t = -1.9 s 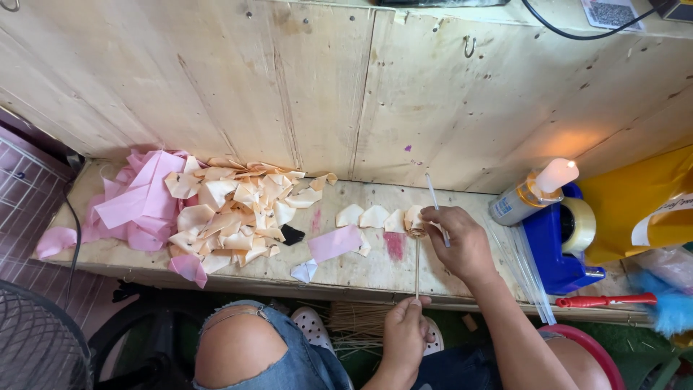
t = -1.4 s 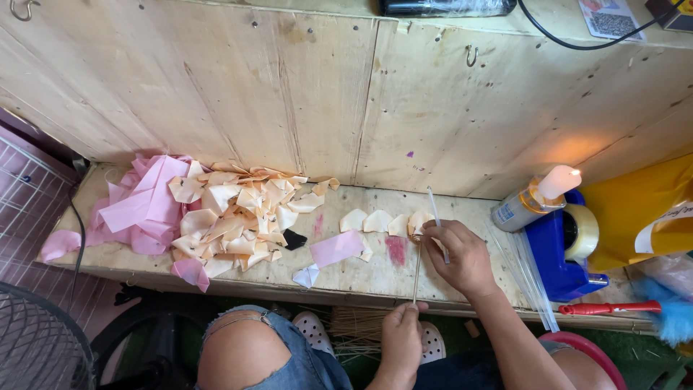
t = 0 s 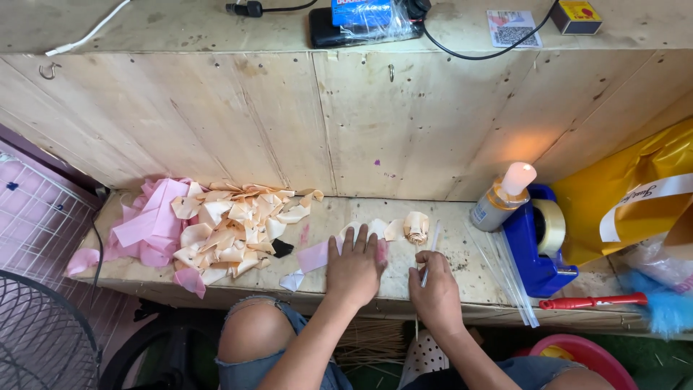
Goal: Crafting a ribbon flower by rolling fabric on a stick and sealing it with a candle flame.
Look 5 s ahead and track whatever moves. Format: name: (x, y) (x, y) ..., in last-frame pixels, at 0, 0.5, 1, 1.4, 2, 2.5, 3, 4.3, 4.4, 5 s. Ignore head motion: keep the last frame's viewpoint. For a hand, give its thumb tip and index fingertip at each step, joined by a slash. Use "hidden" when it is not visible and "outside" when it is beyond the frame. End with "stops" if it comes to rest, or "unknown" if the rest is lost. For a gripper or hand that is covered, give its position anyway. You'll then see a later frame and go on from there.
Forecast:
peach ribbon flower on a wooden stick: (416, 232) (409, 233) (410, 230) (409, 227) (407, 227) (407, 227) (406, 227) stops
left hand: (383, 260)/(374, 233) (388, 229)/(390, 228) (398, 226)/(415, 222) (417, 223)/(414, 211) (397, 224)/(402, 228) (394, 224)/(399, 228) (387, 227)/(391, 232) (401, 227)/(399, 216) (400, 228)/(396, 217) (391, 223)/(393, 230)

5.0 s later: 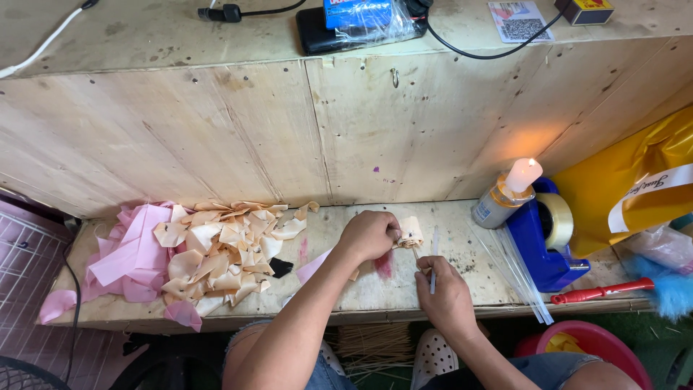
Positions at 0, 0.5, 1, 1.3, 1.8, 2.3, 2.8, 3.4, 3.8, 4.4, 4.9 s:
peach ribbon flower on a wooden stick: (409, 235) (407, 234) (407, 234) (407, 234) (407, 234) (407, 234) (406, 233) (409, 240) (389, 231) stops
translucent hot glue stick: (434, 260) (451, 249) (508, 240) (455, 243) (519, 230) (563, 232) (562, 232) (559, 234) (563, 232) (587, 196) (578, 193)
pink ribbon strip: (313, 268) (313, 268) (326, 267) hidden hidden hidden (285, 249) stops
small peach ribbon scrap: (354, 274) (354, 274) (354, 274) (317, 256) hidden hidden hidden hidden hidden hidden hidden
left hand: (396, 231)/(398, 238) (366, 223)/(361, 227) (330, 267)/(335, 240) (291, 244)/(303, 241) (301, 233)/(309, 240) (326, 208)/(319, 220) (378, 244)/(377, 231) (385, 244)/(429, 238) (376, 237)/(392, 222) (382, 240)/(392, 209) (369, 231)/(376, 219)
right hand: (418, 276)/(420, 265) (438, 258)/(434, 250) (496, 237)/(492, 222) (444, 252)/(435, 241) (508, 230)/(506, 216) (555, 223)/(552, 217) (555, 224)/(554, 218) (553, 227)/(548, 220) (557, 225)/(551, 219) (580, 194)/(580, 188) (571, 194)/(575, 181)

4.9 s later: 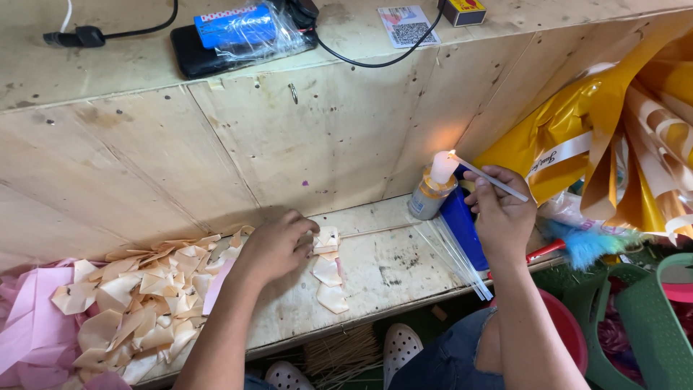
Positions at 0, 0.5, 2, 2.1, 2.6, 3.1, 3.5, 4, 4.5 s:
left hand: (308, 247)/(315, 233) (305, 255)/(306, 258) (299, 260)/(300, 261) stops

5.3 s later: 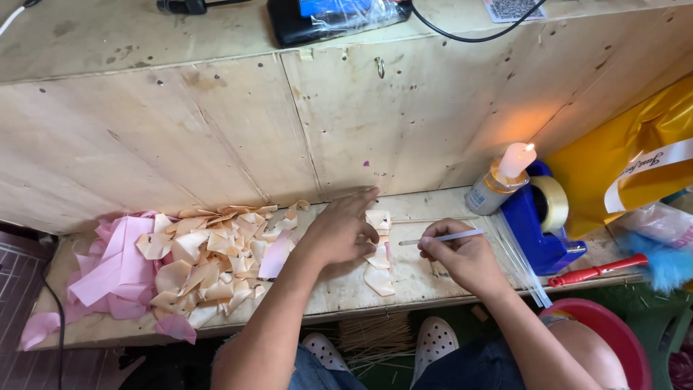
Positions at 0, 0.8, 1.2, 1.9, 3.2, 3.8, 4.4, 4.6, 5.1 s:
translucent hot glue stick: (441, 237) (410, 239) (406, 239) (402, 243) (434, 249) (565, 190) (435, 224) (419, 226) (420, 225)
left hand: (375, 249)/(376, 244) (370, 262)/(374, 247) (370, 262)/(370, 247) (369, 263)/(371, 247) (368, 263)/(373, 244) (370, 263)/(374, 244) (363, 226)/(362, 215) (372, 225)/(371, 195) (378, 231)/(386, 203)
right hand: (426, 241)/(424, 237) (394, 244)/(398, 240) (393, 244)/(396, 240) (388, 249)/(392, 245) (423, 256)/(409, 253) (553, 181)/(561, 183) (414, 228)/(409, 216) (403, 230)/(400, 220) (408, 228)/(403, 220)

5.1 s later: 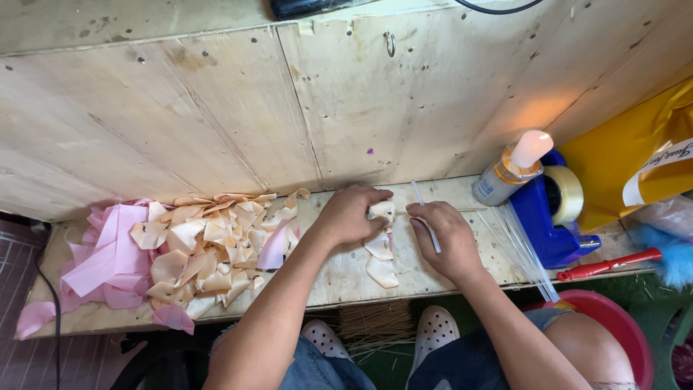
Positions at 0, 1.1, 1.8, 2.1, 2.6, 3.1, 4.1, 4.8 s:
peach ribbon flower on a wooden stick: (382, 213) (383, 228) (381, 230) (381, 230) (381, 234) (384, 238) (383, 242) (382, 244)
translucent hot glue stick: (427, 218) (423, 219) (416, 223) (414, 220) (416, 223) (417, 226) (432, 217) (585, 172)
left hand: (383, 223)/(391, 194) (385, 238)/(391, 223) (384, 233)/(388, 226) (380, 246)/(386, 228) (381, 245)/(384, 233) (383, 243)/(383, 234) (383, 261)/(390, 241) (389, 255)/(390, 244)
right hand: (414, 221)/(409, 212) (406, 227)/(410, 216) (395, 231)/(397, 219) (392, 233)/(397, 216) (392, 237)/(399, 220) (396, 240)/(401, 226) (422, 215)/(415, 208) (579, 174)/(585, 164)

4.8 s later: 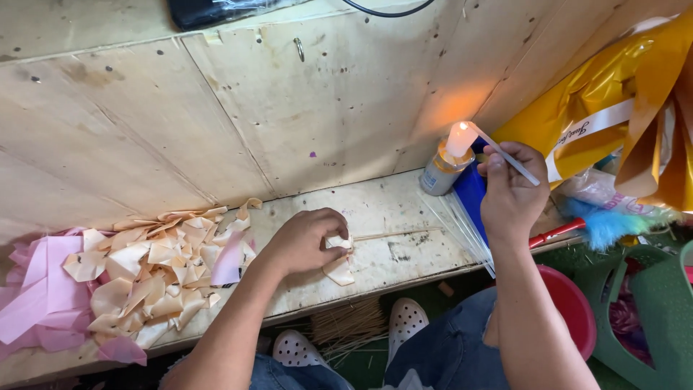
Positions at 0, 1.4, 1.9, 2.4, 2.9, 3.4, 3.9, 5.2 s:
translucent hot glue stick: (505, 154) (506, 157) (506, 157) (507, 157) (510, 158) (401, 225) (371, 251) (365, 258)
left hand: (344, 252)/(343, 242) (338, 234)/(334, 235) (337, 235)/(332, 234) (334, 233)/(329, 232) (334, 231)/(332, 229) (338, 251)/(347, 222) (338, 241)/(351, 227) (338, 246)/(350, 232)
right hand: (501, 156)/(504, 147) (501, 160)/(505, 148) (501, 160)/(506, 148) (503, 159)/(507, 149) (507, 158)/(509, 152) (400, 225)/(391, 226) (364, 248)/(358, 256) (348, 263)/(354, 260)

